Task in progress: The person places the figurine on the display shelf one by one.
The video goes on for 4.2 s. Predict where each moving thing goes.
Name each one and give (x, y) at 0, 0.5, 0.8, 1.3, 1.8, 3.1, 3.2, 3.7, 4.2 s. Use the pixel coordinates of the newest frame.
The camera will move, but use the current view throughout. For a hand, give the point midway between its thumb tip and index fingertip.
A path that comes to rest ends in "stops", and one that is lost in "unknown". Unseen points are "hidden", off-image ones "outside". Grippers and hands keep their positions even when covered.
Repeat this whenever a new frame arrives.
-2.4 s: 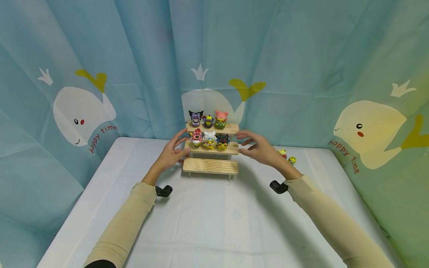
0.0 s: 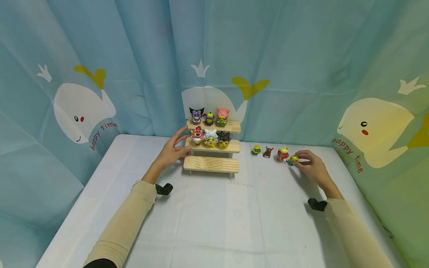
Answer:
green alien figurine in gray-blue outfit: (292, 160) (292, 160) (292, 160) (293, 161) (296, 160) (289, 144) (286, 142) (265, 138) (245, 139)
right hand: (303, 158) (303, 158) (303, 159) (303, 159) (305, 158) (299, 143) (296, 142) (275, 138) (254, 138)

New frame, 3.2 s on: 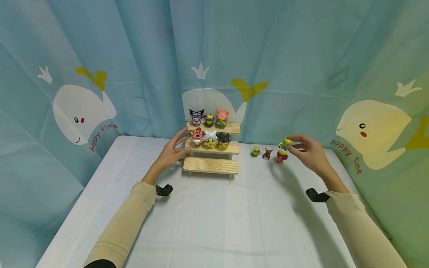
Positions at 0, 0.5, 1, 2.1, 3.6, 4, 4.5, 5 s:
green alien figurine in gray-blue outfit: (286, 144) (264, 139) (244, 141) (235, 142) stops
right hand: (295, 143) (274, 139) (254, 139) (246, 141) (277, 144) (290, 146) (292, 152) (291, 153)

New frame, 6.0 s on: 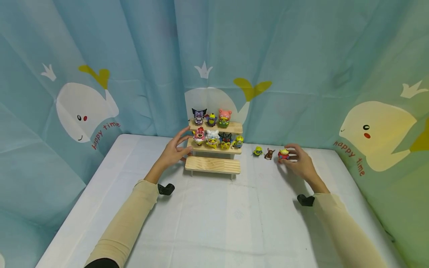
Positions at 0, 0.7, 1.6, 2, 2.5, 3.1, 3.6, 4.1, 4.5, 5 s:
green alien figurine in red outfit: (284, 155) (288, 153) (280, 152) (260, 152) (233, 153) (212, 156) (205, 157) (200, 158) stops
right hand: (292, 154) (295, 151) (287, 151) (267, 152) (240, 153) (219, 155) (212, 155) (208, 157) stops

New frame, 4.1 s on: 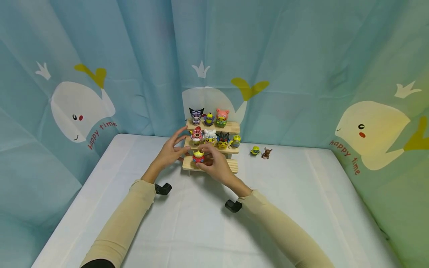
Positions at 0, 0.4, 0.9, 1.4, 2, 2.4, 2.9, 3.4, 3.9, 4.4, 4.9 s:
right hand: (205, 156) (205, 156) (206, 157) (208, 157) (227, 160) (249, 158) (271, 154) (279, 150) (279, 150) (275, 152) (275, 153)

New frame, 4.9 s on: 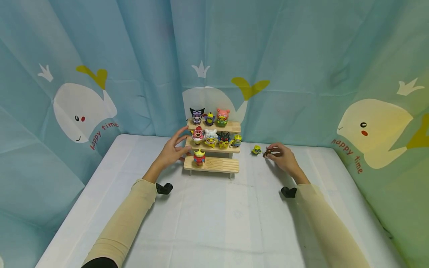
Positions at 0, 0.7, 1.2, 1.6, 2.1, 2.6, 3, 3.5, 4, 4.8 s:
small brown animal figurine: (267, 153) (268, 153) (270, 149) (272, 145) (270, 142) (261, 145) (248, 149) (232, 151) (218, 156) (212, 160)
right hand: (276, 152) (276, 152) (278, 148) (281, 144) (279, 142) (270, 144) (256, 148) (240, 152) (226, 156) (219, 160)

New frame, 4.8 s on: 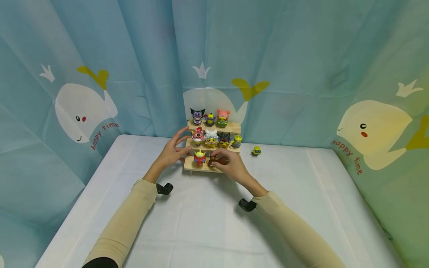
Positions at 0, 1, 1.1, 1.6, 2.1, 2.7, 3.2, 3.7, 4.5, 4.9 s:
right hand: (219, 160) (219, 161) (219, 161) (220, 161) (231, 164) (259, 166) (274, 167) (274, 157) (268, 150) (266, 150)

